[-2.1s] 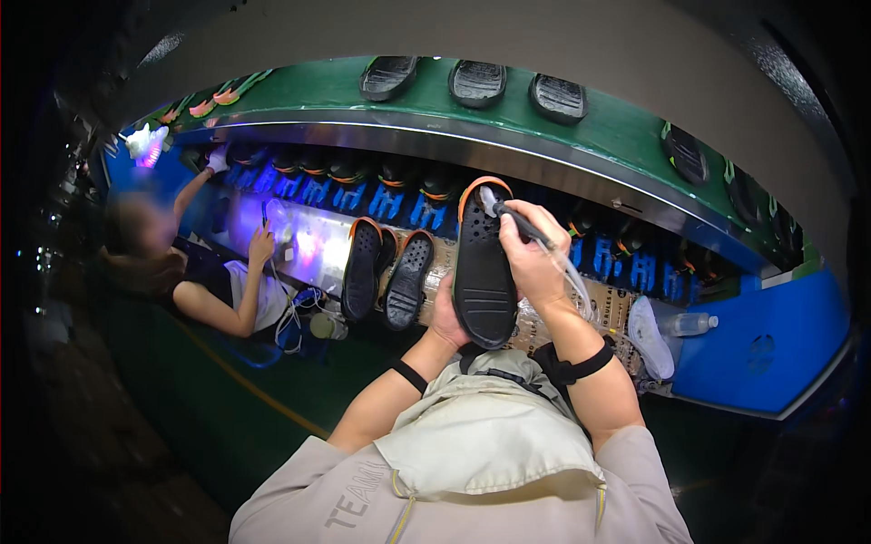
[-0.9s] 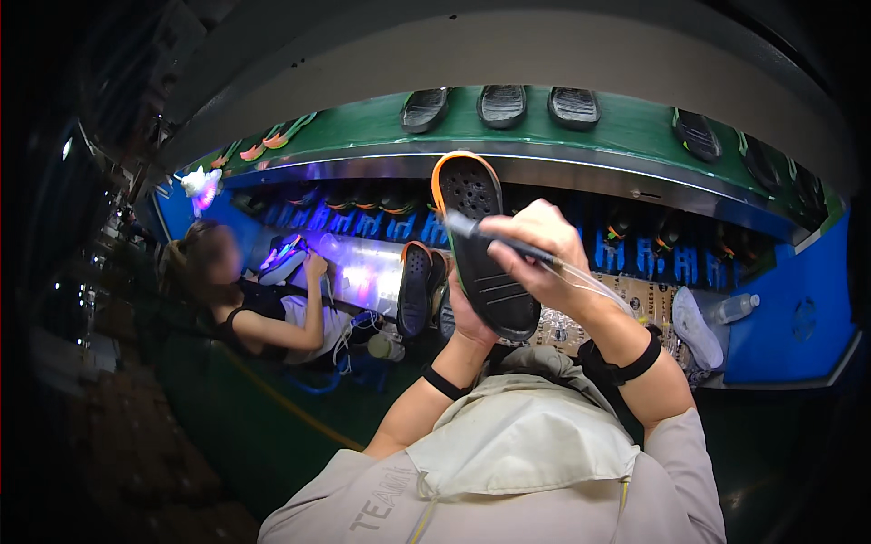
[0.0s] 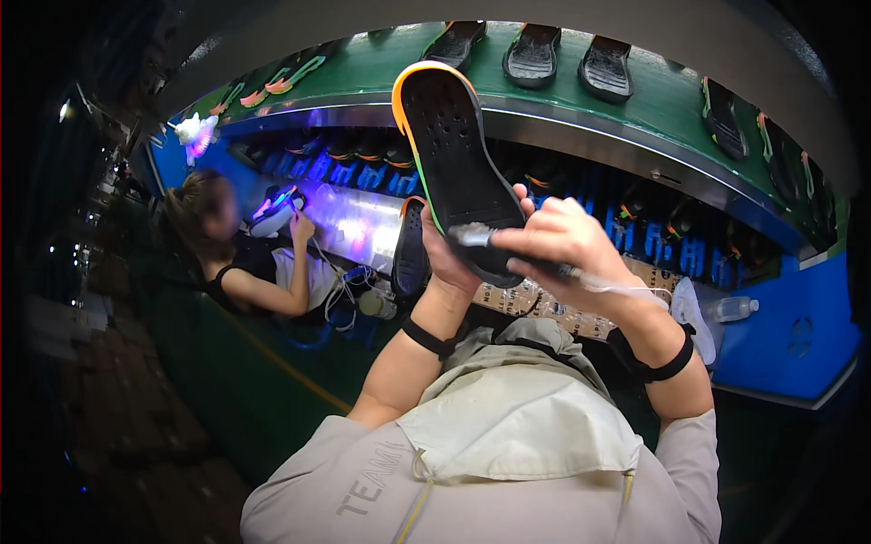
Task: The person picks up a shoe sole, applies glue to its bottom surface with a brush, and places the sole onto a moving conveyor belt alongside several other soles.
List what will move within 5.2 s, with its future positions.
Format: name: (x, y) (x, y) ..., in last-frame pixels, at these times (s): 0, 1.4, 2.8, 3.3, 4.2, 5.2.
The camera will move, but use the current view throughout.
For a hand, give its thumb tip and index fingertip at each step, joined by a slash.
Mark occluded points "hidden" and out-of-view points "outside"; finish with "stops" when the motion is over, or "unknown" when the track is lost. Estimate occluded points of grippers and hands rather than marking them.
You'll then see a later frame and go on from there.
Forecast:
glue brush with tube: (517, 248) (551, 264) (585, 201) (594, 220) (606, 194) (581, 216)
black sole with orange heel: (460, 174) (547, 182) (390, 122) (368, 67) hidden (395, 64)
left hand: (412, 202)/(499, 174) (505, 155)/(537, 169) (363, 123)/(425, 109) (385, 82)/(363, 73) (322, 87)/(309, 78) (437, 191)/(476, 177)
right hand: (514, 277)/(501, 255) (554, 288)/(531, 268) (580, 213)/(585, 187) (586, 227)/(588, 207) (596, 196)/(599, 185) (587, 217)/(579, 206)

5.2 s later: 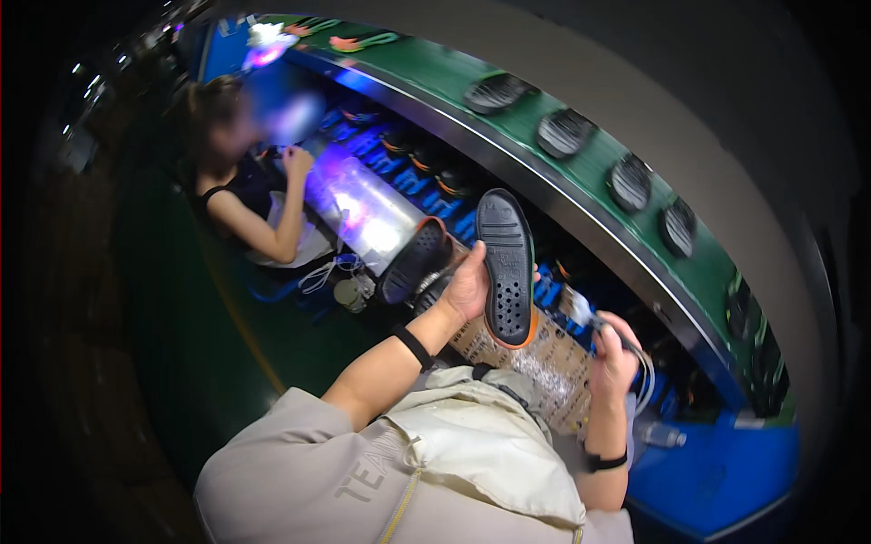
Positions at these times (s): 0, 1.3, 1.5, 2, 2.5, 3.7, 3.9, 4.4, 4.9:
glue brush with tube: (599, 325) (573, 300) (553, 325) (543, 339) (560, 334) (551, 344) (571, 334) (547, 330) (535, 276)
black sole with orange heel: (506, 268) (526, 313) (525, 311) (509, 254) (522, 221) (575, 267) (501, 244) (465, 321) (504, 296)
left hand: (483, 240)/(522, 243) (499, 266)/(549, 281) (496, 262)/(544, 271) (474, 212)/(547, 239) (472, 174)/(565, 210) (595, 216)/(589, 255) (470, 198)/(515, 213) (441, 306)/(472, 324) (474, 284)/(511, 291)
right hand: (604, 329)/(600, 315) (565, 307)/(563, 283) (547, 324)/(549, 300) (526, 341)/(531, 319) (545, 344)/(549, 319) (541, 350)/(537, 326) (561, 340)/(561, 322) (538, 327)/(537, 324) (523, 273)/(532, 264)

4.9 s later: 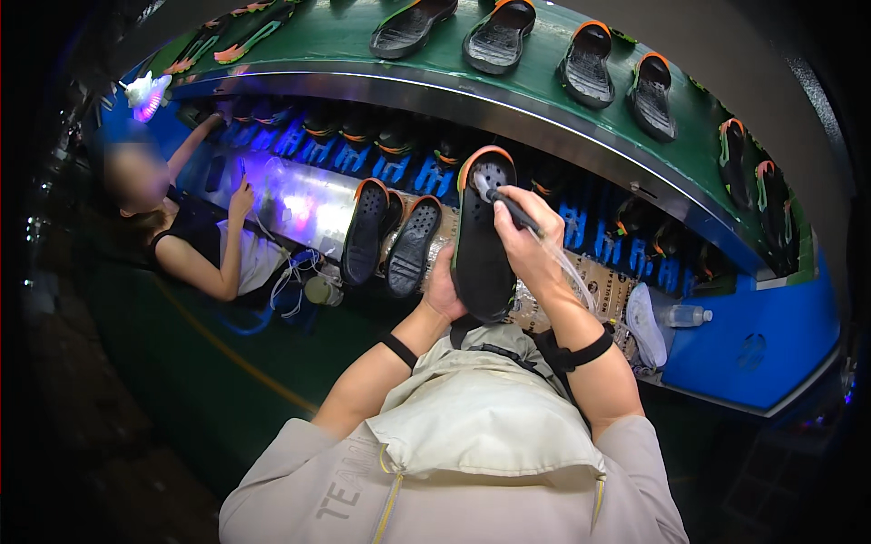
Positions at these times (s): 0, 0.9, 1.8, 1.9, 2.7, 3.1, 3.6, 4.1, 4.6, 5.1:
glue brush with tube: (512, 208) (536, 191) (513, 238) (499, 287) (540, 304) (557, 272) (550, 261) (511, 292) (508, 238) (564, 203)
black sole with orange heel: (485, 238) (482, 226) (450, 179) (444, 165) (482, 138) (542, 152) (546, 181) (505, 142) (486, 188) (392, 120)
left hand: (448, 238)/(490, 230) (439, 225)/(497, 210) (405, 197)/(463, 181) (395, 192)/(476, 171) (417, 145)/(513, 154) (464, 133)/(521, 151) (500, 143)/(528, 161) (427, 128)/(488, 144) (441, 163)/(482, 177) (345, 108)/(408, 108)
right hand: (497, 209)/(504, 195) (503, 209)/(507, 181) (497, 245)/(493, 220) (489, 288)/(473, 265) (526, 312)/(508, 289) (537, 297)/(517, 269) (534, 293)/(512, 268) (496, 301)/(479, 274) (495, 255)/(486, 232) (549, 212)/(555, 184)

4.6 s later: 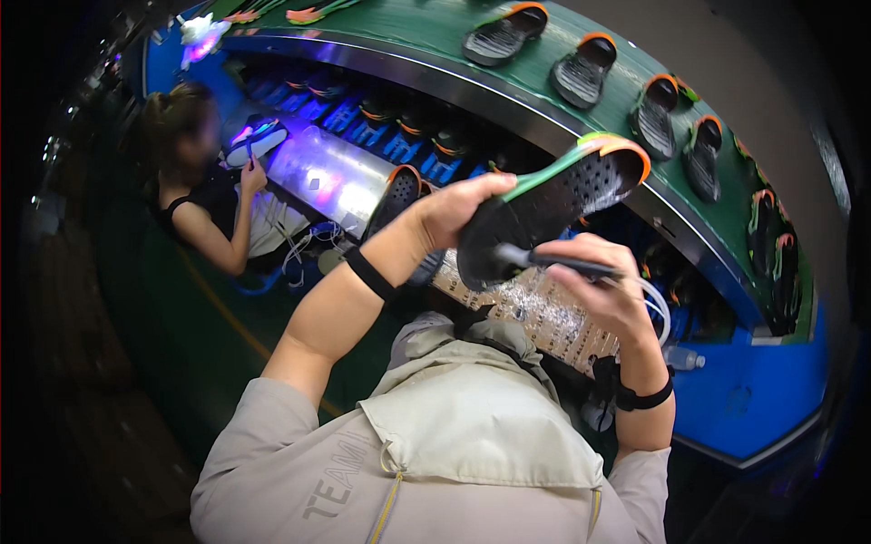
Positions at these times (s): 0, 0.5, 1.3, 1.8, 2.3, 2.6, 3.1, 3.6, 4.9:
glue brush with tube: (565, 264) (618, 242) (610, 266) (615, 247) (619, 252) (615, 259) (568, 210) (564, 265) (548, 260)
black sole with orange heel: (547, 211) (470, 119) (430, 29) (443, 28) (455, 27) stops
black sole with orange heel: hidden hidden hidden hidden (340, 26) (387, 109) (518, 225) (521, 222) (503, 194)
left hand: (511, 177)/(544, 199) (431, 100)/(494, 117) (437, 35)/(427, 20) (344, 17)/(337, 9) (337, 43)/(313, 35) (386, 105)/(390, 100) (468, 190)/(528, 191) (485, 186)/(535, 192) (456, 163)/(532, 175)
right hand: (549, 277)/(546, 254) (605, 247)/(613, 222) (606, 272)/(609, 255) (607, 251)/(612, 240) (615, 249)/(613, 238) (621, 265)/(613, 254) (563, 212)/(557, 200) (551, 269)/(550, 250) (527, 271)/(526, 252)

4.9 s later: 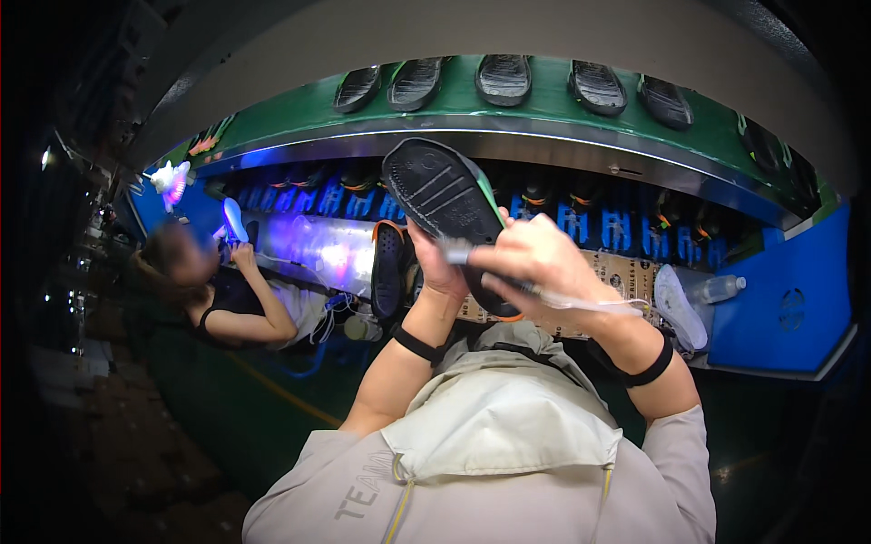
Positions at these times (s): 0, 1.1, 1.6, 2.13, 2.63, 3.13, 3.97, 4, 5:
glue brush with tube: (506, 268) (515, 272) (511, 258) (513, 256) (544, 257) (489, 202) (478, 190) (473, 200) (448, 291)
black sole with orange heel: (453, 220) (484, 157) (517, 185) (448, 192) (488, 299) (483, 246) (465, 234) (466, 233) (402, 191)
left hand: (400, 212)/(472, 190) (426, 121)/(487, 128) (519, 123)/(533, 177) (399, 166)/(447, 155) (466, 290)/(487, 289) (451, 246)/(484, 233) (427, 234)/(466, 216) (426, 234)/(466, 215) (365, 214)/(434, 182)
right hand: (492, 286)/(480, 270) (503, 279)/(478, 260) (503, 280)/(475, 260) (503, 275)/(488, 255) (536, 259)/(535, 254) (472, 205)/(475, 193) (464, 197)/(463, 177) (459, 209)/(454, 189) (445, 297)/(422, 278)

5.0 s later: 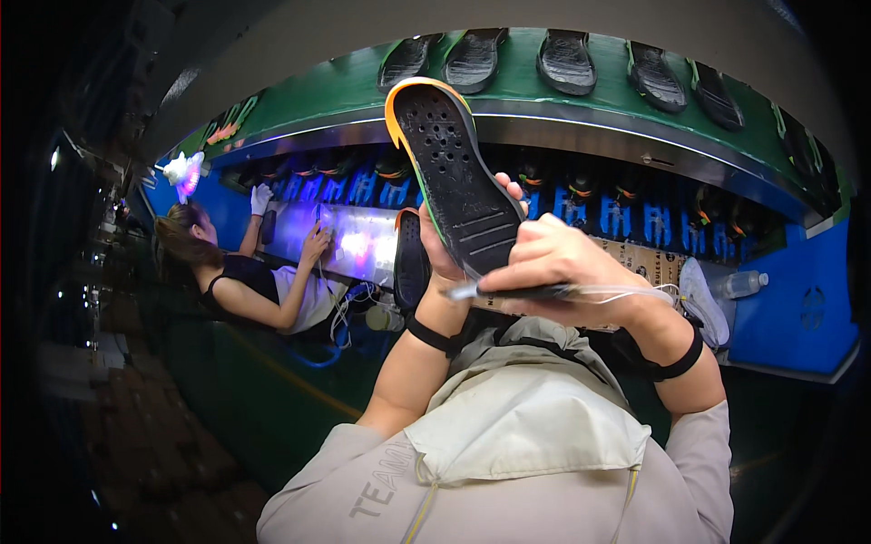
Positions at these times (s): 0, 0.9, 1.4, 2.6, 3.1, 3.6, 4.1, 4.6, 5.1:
glue brush with tube: (517, 291) (534, 270) (540, 287) (520, 258) (559, 259) (581, 235) (521, 262) (509, 258) (570, 231)
black sole with orange heel: (457, 177) (453, 152) (494, 149) (466, 147) (538, 199) (519, 214) (501, 226) (467, 243) (336, 82)
left hand: (414, 202)/(492, 169) (397, 164)/(480, 139) (430, 150)/(497, 137) (409, 145)/(485, 135) (515, 159)/(542, 164) (489, 178)/(517, 178) (462, 206)/(493, 205) (422, 233)/(459, 217) (333, 143)/(355, 133)
right hand: (512, 298)/(490, 277) (530, 308)/(504, 281) (531, 310)/(507, 287) (508, 291)/(495, 262) (553, 291)/(528, 266) (573, 259)/(546, 233) (516, 277)/(503, 253) (502, 260)/(489, 237) (565, 242)/(565, 220)

